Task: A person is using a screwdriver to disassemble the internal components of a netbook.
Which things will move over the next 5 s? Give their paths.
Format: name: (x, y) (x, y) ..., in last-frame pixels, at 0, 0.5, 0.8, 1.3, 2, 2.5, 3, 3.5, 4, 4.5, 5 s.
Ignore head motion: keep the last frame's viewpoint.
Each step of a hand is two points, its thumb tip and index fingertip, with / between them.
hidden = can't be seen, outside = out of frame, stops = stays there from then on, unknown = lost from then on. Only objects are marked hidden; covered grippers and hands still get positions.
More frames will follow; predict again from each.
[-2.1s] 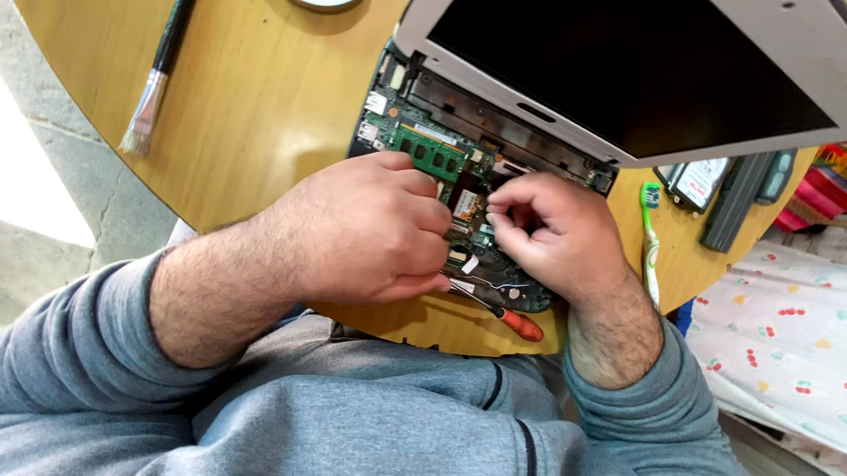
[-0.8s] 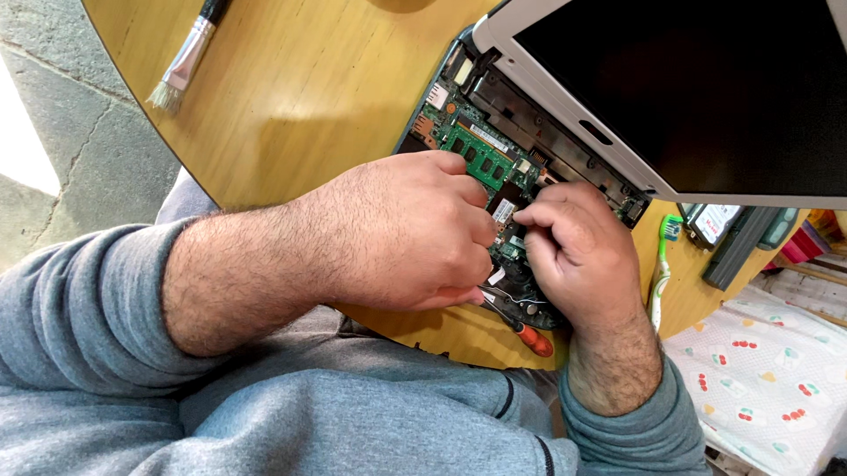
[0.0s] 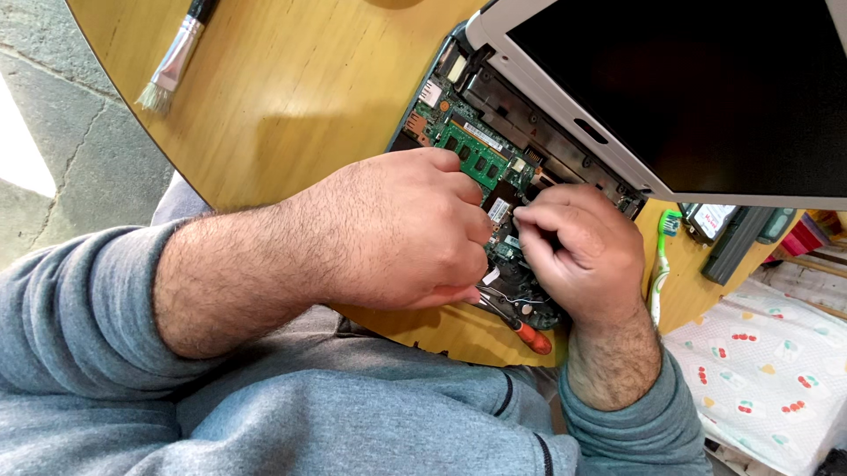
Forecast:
orange-handled screwdriver: (527, 335) (527, 335) (527, 335) (527, 335) (527, 335) (527, 335) (645, 316) (675, 246) (645, 243) (641, 247) (633, 228)
left hand: (483, 299)/(436, 272) (483, 297)/(438, 272) (481, 297)/(439, 271) (483, 294)/(446, 262) (483, 294)/(444, 264) (495, 296)/(443, 264) (560, 286)/(512, 264) (521, 209)/(546, 198) (558, 213)/(563, 209) (579, 223)/(582, 217) (621, 246)/(611, 233)
right hand: (525, 212)/(517, 213) (517, 222)/(514, 217) (515, 225)/(513, 217) (526, 228)/(515, 218) (524, 227)/(516, 218) (548, 229)/(544, 223) outside/(804, 430) (825, 360)/(803, 300) (759, 315)/outside (768, 320)/outside (747, 304)/outside

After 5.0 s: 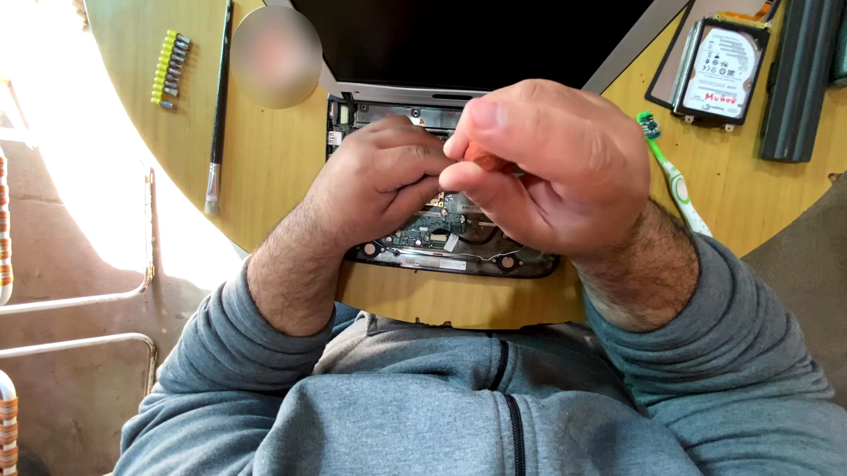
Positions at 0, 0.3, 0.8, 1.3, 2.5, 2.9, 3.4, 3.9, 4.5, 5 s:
orange-handled screwdriver: (482, 159) (484, 169) (487, 159) (492, 149) (518, 152) (519, 154) (518, 157) (483, 139) (465, 152) (468, 137)
left hand: (453, 177)/(458, 171) (449, 180)/(458, 178) (372, 120)/(374, 114) (387, 112)/(334, 27) (437, 173)/(450, 168) (443, 177)/(453, 171) (447, 179)/(456, 174) (442, 178)/(461, 165) (445, 179)/(458, 168) (456, 179)/(445, 170)
right hand: (444, 176)/(470, 116) (442, 190)/(470, 137) (444, 183)/(459, 140) (449, 173)/(466, 128) (479, 169)/(523, 118) (478, 174)/(523, 132) (481, 176)/(532, 138) (450, 177)/(458, 104) (453, 152)/(431, 147) (412, 173)/(444, 130)

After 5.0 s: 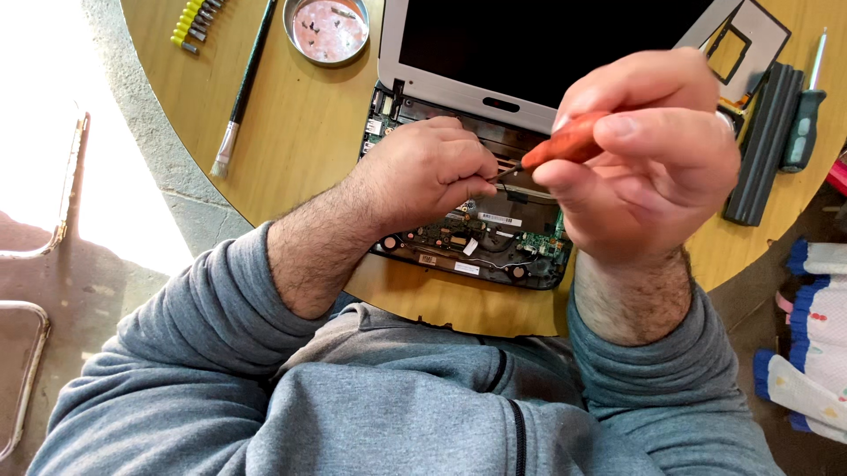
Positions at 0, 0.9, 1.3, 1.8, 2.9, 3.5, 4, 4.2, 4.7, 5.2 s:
orange-handled screwdriver: (556, 147) (556, 142) (538, 132) (536, 136) (534, 133) (542, 145) (485, 130) (423, 133) (405, 138) (398, 138)
left hand: (497, 186)/(486, 176) (493, 178)/(502, 181) (494, 181)/(502, 167) (497, 187)/(486, 173) (496, 188)/(484, 175) (489, 185)/(499, 180) (488, 175)/(476, 178) (480, 163)/(491, 164) stops
right hand: (544, 166)/(606, 132) (562, 152)/(598, 75) (532, 146)/(567, 70) (505, 157)/(535, 117) (509, 151)/(519, 130) (526, 158)/(526, 119) (528, 154)/(512, 127) (496, 199)/(493, 175) (488, 180)/(491, 167) (517, 164)/(511, 162)

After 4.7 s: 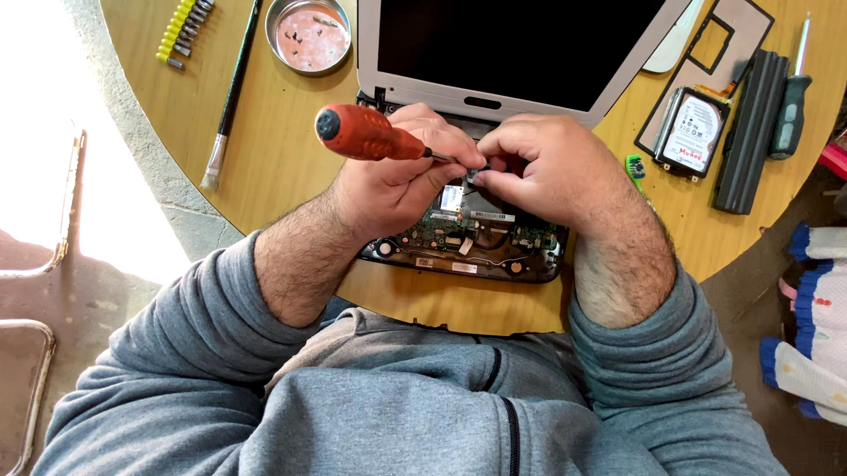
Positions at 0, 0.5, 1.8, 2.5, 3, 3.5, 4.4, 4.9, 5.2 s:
orange-handled screwdriver: (389, 141) (382, 142) (427, 178) (414, 159) (411, 159) (386, 141) (432, 130) (438, 124) (441, 121)
green and white toothbrush: (639, 182) hidden (645, 194) (668, 223) (730, 172) (714, 181) stops
left hand: (464, 165)/(477, 160) (466, 162)/(477, 161) (469, 176)/(479, 181) (475, 170)/(483, 172) (480, 169)/(480, 174) (463, 155)/(470, 156) (459, 143)/(454, 147) stops
right hand: (477, 180)/(479, 167) (504, 163)/(497, 160) (635, 246)/(653, 239) (672, 269)/(667, 256) (699, 221)/(713, 211) (639, 230)/(642, 218) (473, 202)/(471, 184) stops

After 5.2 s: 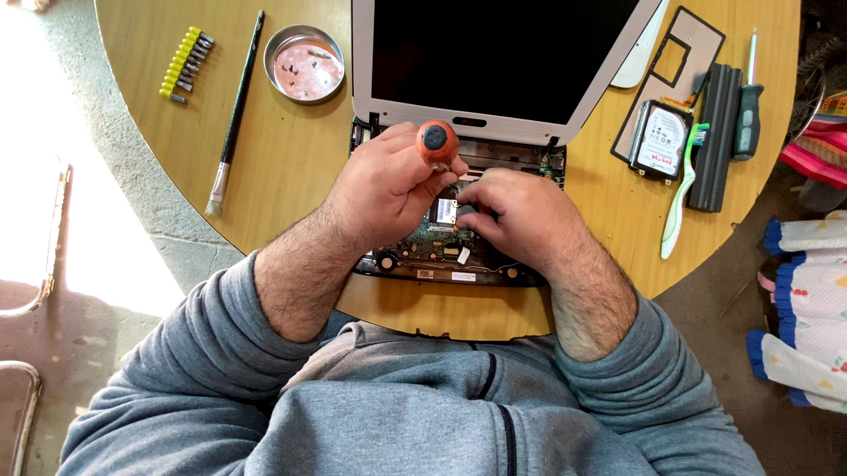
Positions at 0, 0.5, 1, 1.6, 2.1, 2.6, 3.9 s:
orange-handled screwdriver: (438, 147) (441, 146) (443, 146) (443, 145) (427, 125) (409, 120) (405, 93)
left hand: (458, 168)/(452, 173) (461, 169)/(443, 177) (461, 170)/(441, 176) (461, 173)/(445, 177) (455, 167)/(448, 175) (449, 160)/(449, 169) (443, 142)/(435, 152)
right hand: (464, 218)/(463, 202) (461, 216)/(466, 204) (459, 222)/(464, 204) (471, 224)/(476, 205) (476, 222)/(497, 219) (469, 218)/(471, 208) (491, 184)/(481, 172)

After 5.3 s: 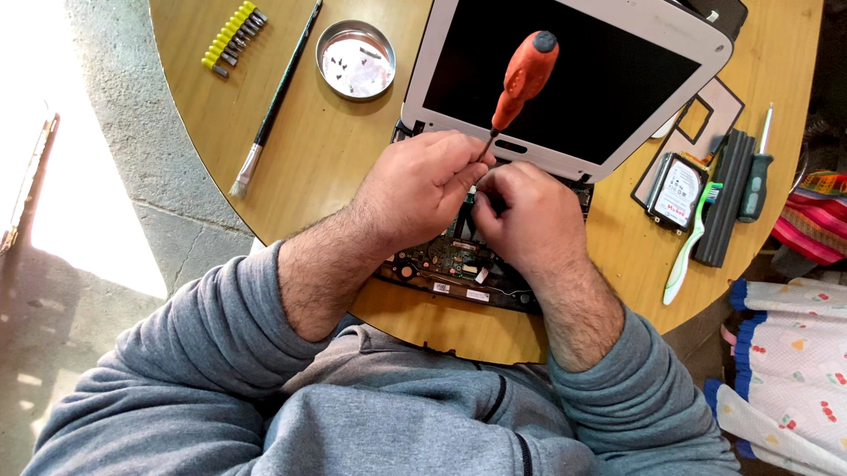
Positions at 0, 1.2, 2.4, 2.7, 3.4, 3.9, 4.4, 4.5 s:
orange-handled screwdriver: (513, 98) (499, 82) (497, 87) (511, 124) (647, 141) (637, 143) (622, 127) (620, 128)
left hand: (485, 162)/(483, 167) (479, 165)/(472, 173) (488, 168)/(478, 177) (495, 177)/(488, 182) (469, 207)/(468, 179) (473, 203)/(461, 183) stops
right hand: (478, 195)/(486, 191) (474, 200)/(482, 184) (471, 201)/(487, 196) (491, 195)/(505, 152) (556, 157)/(537, 168) (552, 156)/(534, 165) (520, 156)/(498, 171) (515, 157)/(496, 174)

